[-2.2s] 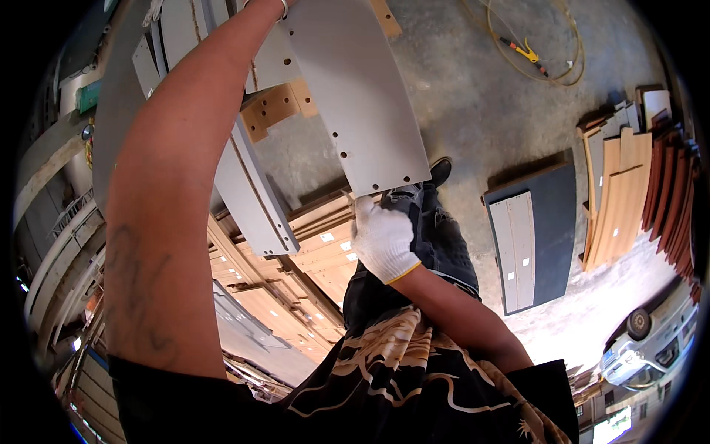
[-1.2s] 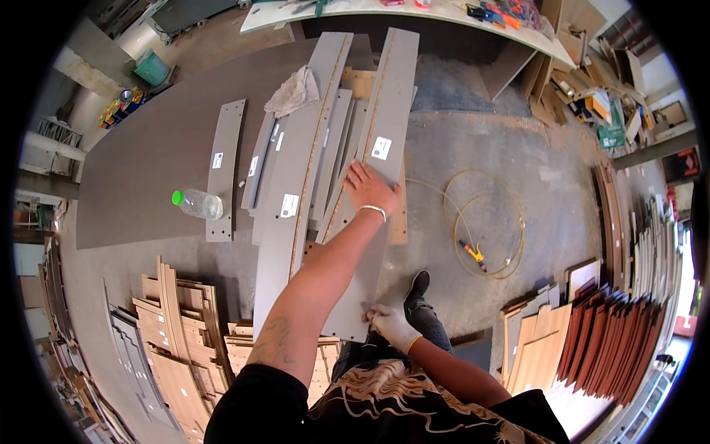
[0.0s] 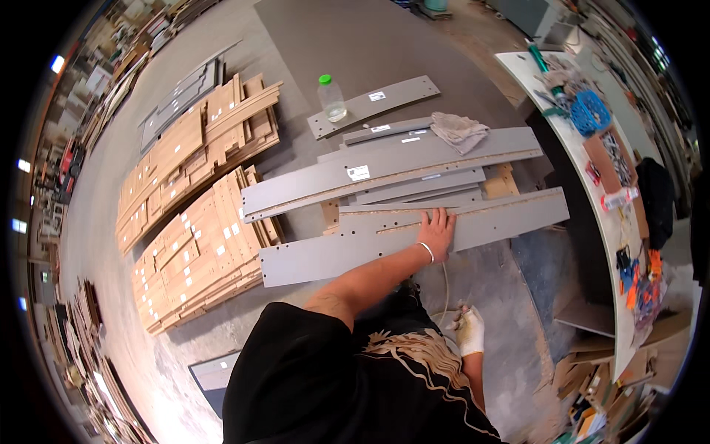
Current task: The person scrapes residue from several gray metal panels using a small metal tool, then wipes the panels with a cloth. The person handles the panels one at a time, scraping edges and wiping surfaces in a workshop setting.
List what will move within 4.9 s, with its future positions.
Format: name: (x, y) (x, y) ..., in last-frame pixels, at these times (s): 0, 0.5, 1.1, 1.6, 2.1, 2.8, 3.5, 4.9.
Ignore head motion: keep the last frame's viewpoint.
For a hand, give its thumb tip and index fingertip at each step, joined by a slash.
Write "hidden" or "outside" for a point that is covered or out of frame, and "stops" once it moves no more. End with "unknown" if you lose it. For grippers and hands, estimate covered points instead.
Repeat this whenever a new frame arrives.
long gray panel with partial groove: (427, 232) (421, 243) (487, 205) (421, 223) (404, 226) (420, 208) (435, 210) (436, 207)
small metal scraper blade: (458, 313) (494, 261) (501, 292) (475, 255) (474, 247) (470, 232) (537, 199) (525, 205)
left hand: (443, 254)/(450, 212) (418, 264)/(465, 236) (480, 206)/(474, 185) (418, 202)/(383, 213) (408, 217)/(383, 216) (411, 221)/(417, 195) (420, 213)/(426, 188) (420, 211)/(428, 187)
right hand: (469, 304)/(462, 304) (500, 271)/(497, 271) (507, 295)/(495, 291) (478, 259)/(470, 255) (484, 248)/(477, 245) (469, 234)/(463, 233) (545, 204)/(542, 205) (527, 210)/(529, 213)

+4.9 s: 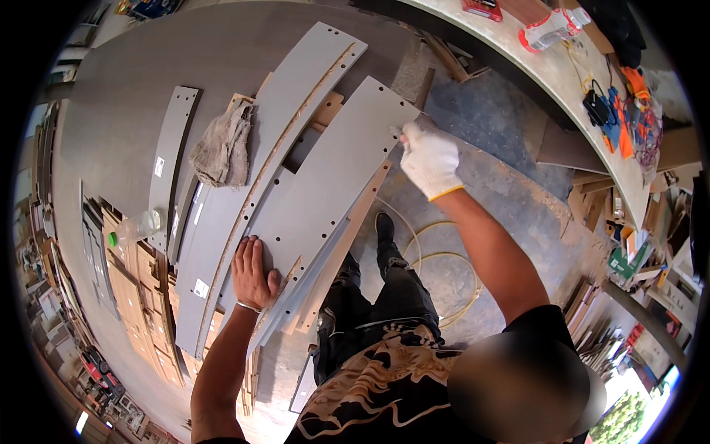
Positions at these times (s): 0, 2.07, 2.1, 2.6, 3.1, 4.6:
long gray panel with partial groove: (284, 246) (272, 264) (272, 264) (269, 268) (266, 276) (273, 274)
small metal scraper blade: (397, 132) (342, 211) (338, 220) (309, 260) (307, 264) (276, 317)
left hand: (272, 269)/(257, 239) (275, 256)/(264, 230) (276, 257)/(264, 230) (275, 255)/(264, 230) (268, 256)/(269, 235) (277, 267)/(276, 243)
right hand: (405, 139)/(411, 138) (347, 221)/(353, 217) (343, 227)/(349, 223) (319, 270)/(320, 264) (312, 272)/(318, 270) (284, 325)/(287, 323)

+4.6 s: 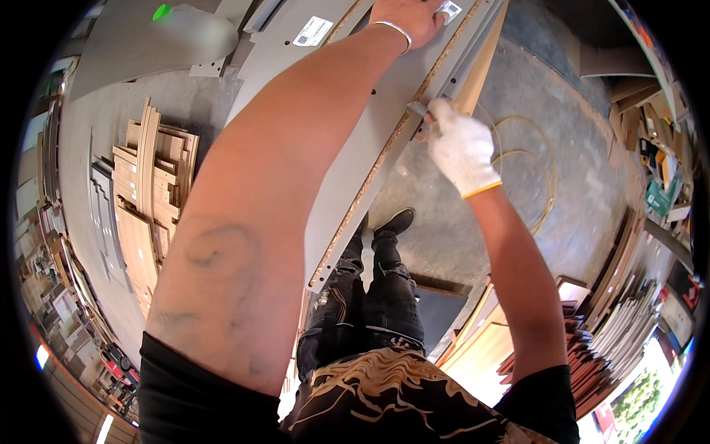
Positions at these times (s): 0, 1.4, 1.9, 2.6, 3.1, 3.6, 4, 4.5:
long gray panel with partial groove: (416, 50) hidden (389, 94) (387, 104) (385, 111) (376, 121) (374, 116) (392, 90)
small metal scraper blade: (419, 109) (384, 168) (349, 220) (378, 179) (348, 224) (315, 276) (333, 296) (367, 283)
right hand: (434, 120)/(438, 118) (397, 185)/(398, 177) (366, 234)/(367, 232) (392, 190)/(394, 186) (364, 236)/(366, 235) (330, 290)/(332, 283) (343, 303)/(348, 301) (373, 293)/(376, 289)

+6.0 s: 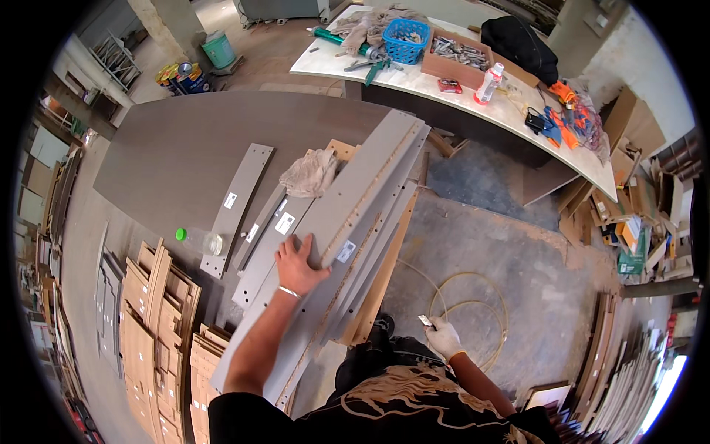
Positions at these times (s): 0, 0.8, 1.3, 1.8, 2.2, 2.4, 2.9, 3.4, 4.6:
long gray panel with full-length groove: (327, 239) (346, 230) (339, 243) (340, 244) (340, 246) (341, 245) (336, 254) (330, 274) (322, 293)
small metal scraper blade: (425, 321) (430, 158) (420, 136) (418, 140) (401, 177) (391, 198) (367, 244) (341, 296) (306, 362)
left hand: (326, 270)/(309, 236) (347, 289)/(325, 255) (320, 266)/(308, 265) (320, 264)/(310, 263) (321, 266)/(310, 264) (323, 261)/(311, 261) (328, 251)/(318, 255) (337, 248)/(321, 241) (349, 268)/(335, 236)
right hand: (428, 326)/(428, 322) (436, 163)/(435, 164) (427, 135)/(427, 136) (424, 142)/(427, 143) (408, 181)/(412, 179) (399, 203)/(402, 200) (375, 251)/(378, 246) (352, 302)/(354, 297) (317, 371)/(317, 369)

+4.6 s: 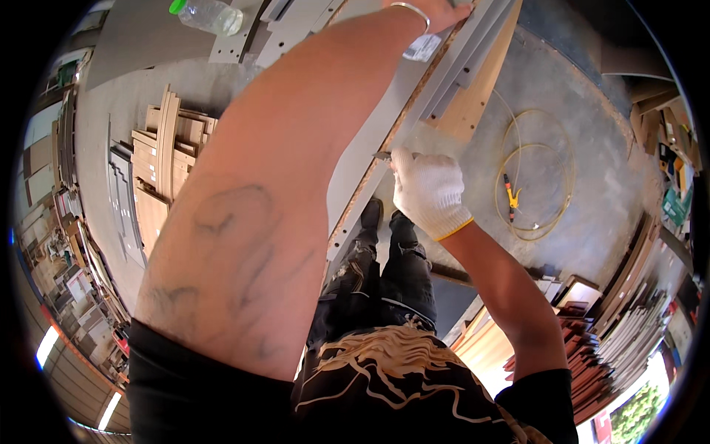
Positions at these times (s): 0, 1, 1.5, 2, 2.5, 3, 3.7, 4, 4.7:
long gray panel with full-length groove: (427, 28) (394, 67) (428, 10) (431, 24) (470, 14) (456, 28) (435, 32) (442, 49) (450, 43)
small metal scraper blade: (384, 155) (393, 253) (446, 231) (466, 177) (494, 168) (506, 146) (545, 49) outside outside
left hand: (467, 7)/outside (468, 2)/outside (419, 207)/(441, 164) (367, 270)/(344, 240) (284, 221)/(269, 207) (296, 191)/(294, 197) (351, 83)/(332, 82) (454, 30)/outside (488, 45)/outside
right hand: (401, 171)/(403, 168) (394, 258)/(395, 258) (447, 241)/(452, 224) (463, 177)/(463, 185) (500, 181)/(489, 165) (509, 146)/(511, 146) (551, 52)/(548, 55) outside/(506, 1) outside

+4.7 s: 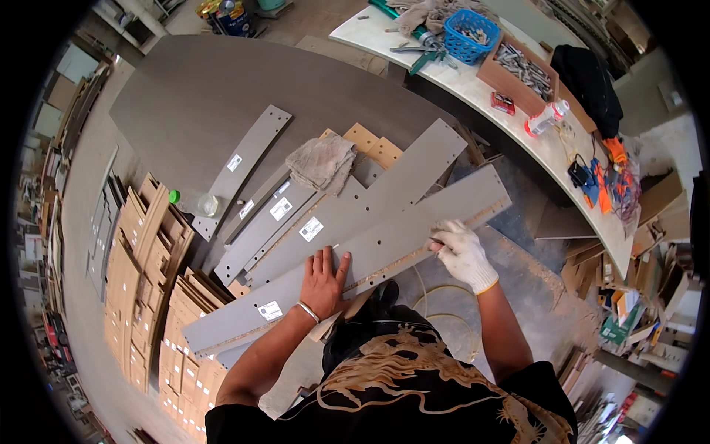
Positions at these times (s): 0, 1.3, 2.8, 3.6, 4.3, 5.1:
long gray panel with full-length groove: (349, 266) (328, 225) (339, 249) (338, 251) (328, 256) (329, 257)
small metal scraper blade: (433, 244) (428, 270) (466, 149) (424, 192) (415, 201) (342, 268)
left hand: (347, 300)/(346, 253) (279, 252)/(271, 258) (305, 266)/(293, 259) (303, 265)/(292, 258) (305, 261)/(294, 253) (318, 252)/(306, 251)
right hand: (435, 243)/(433, 234) (429, 272)/(423, 264) (473, 153)/(474, 155) (430, 201)/(430, 199) (420, 208)/(423, 207) (348, 277)/(353, 276)

